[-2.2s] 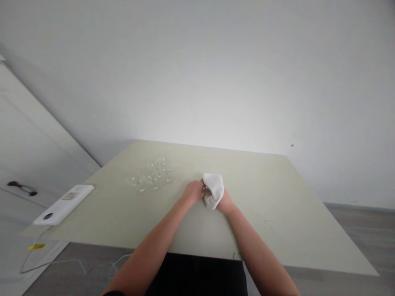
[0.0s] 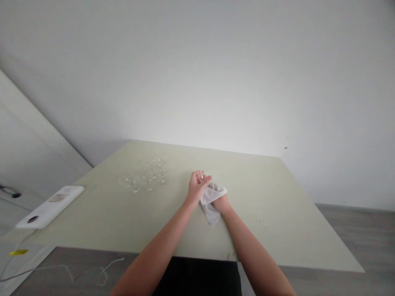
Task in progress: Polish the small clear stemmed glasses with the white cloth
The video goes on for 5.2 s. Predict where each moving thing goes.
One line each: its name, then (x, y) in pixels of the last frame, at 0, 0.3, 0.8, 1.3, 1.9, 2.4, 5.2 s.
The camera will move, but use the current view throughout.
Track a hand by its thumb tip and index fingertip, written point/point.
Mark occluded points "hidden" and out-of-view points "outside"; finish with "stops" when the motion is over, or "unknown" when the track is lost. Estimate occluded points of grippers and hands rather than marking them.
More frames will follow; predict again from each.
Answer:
small clear stemmed glass: (201, 179) (202, 179) (202, 180) (206, 175) (213, 181) (209, 184) (239, 171)
small clear stemmed glass: (125, 182) (125, 182) (125, 182) (125, 182) (125, 182) (125, 182) (202, 189)
left hand: (210, 177)/(204, 174) (208, 178)/(204, 174) (207, 181)/(205, 175) (209, 181)/(204, 168) (216, 188)/(211, 172) (215, 191)/(208, 175) (202, 190)/(202, 189)
right hand: (206, 192)/(205, 193) (205, 192)/(205, 195) (206, 193)/(204, 194) (213, 185)/(210, 185) (212, 187)/(211, 184) (209, 191)/(208, 189) (205, 195)/(205, 186)

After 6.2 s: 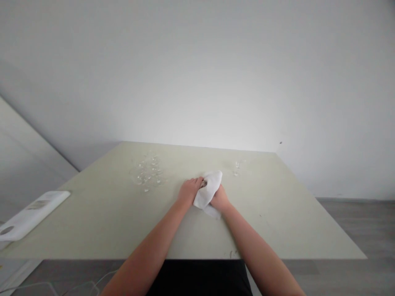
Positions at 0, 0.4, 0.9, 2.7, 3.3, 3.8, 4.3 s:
white cloth: (209, 192) (207, 189) (205, 189) (204, 191) (211, 196) stops
right hand: (204, 193)/(202, 188) (203, 195)/(201, 188) (203, 194)/(201, 184) (208, 182)/(202, 181) (206, 193)/(209, 194) (208, 193)/(209, 196) unknown

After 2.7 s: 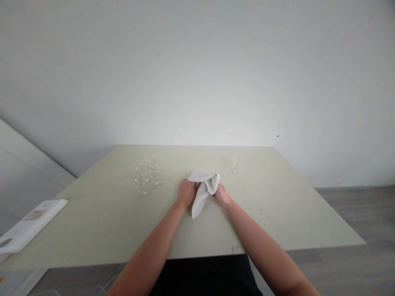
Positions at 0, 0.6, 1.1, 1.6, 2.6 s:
white cloth: (204, 189) (211, 194) (211, 196) (210, 197) (210, 201)
small clear stemmed glass: (197, 186) (201, 188) (201, 188) (201, 181) (202, 176)
left hand: (197, 184)/(199, 183) (199, 188)/(202, 185) (199, 189)/(203, 183) (204, 184)/(201, 177) (201, 176)/(204, 171)
right hand: (207, 180)/(201, 180) (206, 191)/(208, 192) (208, 191)/(209, 194) unknown

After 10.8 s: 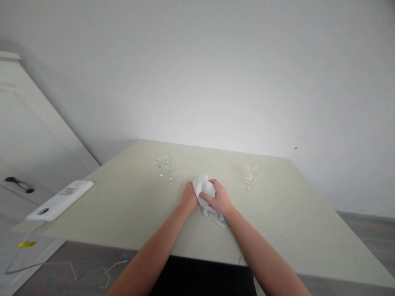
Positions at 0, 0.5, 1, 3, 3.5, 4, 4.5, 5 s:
white cloth: (207, 197) (210, 203) (201, 192) (214, 187) (205, 204) (207, 198) (205, 196) (207, 203)
left hand: (201, 192)/(203, 190) (201, 191)/(203, 189) (202, 191)/(201, 193) (209, 186)/(202, 179) (207, 185)/(203, 179) (205, 183)/(202, 176) stops
right hand: (202, 194)/(206, 184) (206, 186)/(206, 187) (207, 199)/(198, 190) (222, 179)/(209, 178) (201, 199)/(199, 192) (204, 197)/(204, 194) (204, 196)/(206, 193) (206, 195)/(206, 194)

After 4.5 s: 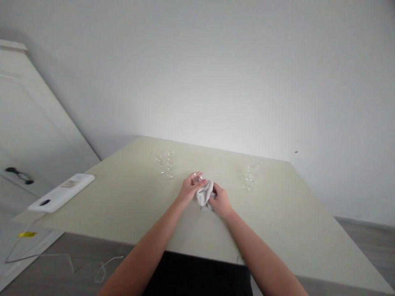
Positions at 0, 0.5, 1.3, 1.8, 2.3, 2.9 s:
white cloth: (206, 195) (208, 202) (207, 195) (209, 197) (209, 199) (207, 203)
left hand: (206, 181)/(203, 174) (205, 180)/(203, 173) (208, 182)/(205, 175) (196, 172)/(193, 166) (206, 182)/(198, 166) (207, 185)/(200, 169)
right hand: (204, 195)/(206, 191) (206, 193)/(206, 193) (207, 197)/(207, 191) (214, 182)/(210, 185) (210, 190)/(208, 187) (207, 192)/(205, 188)

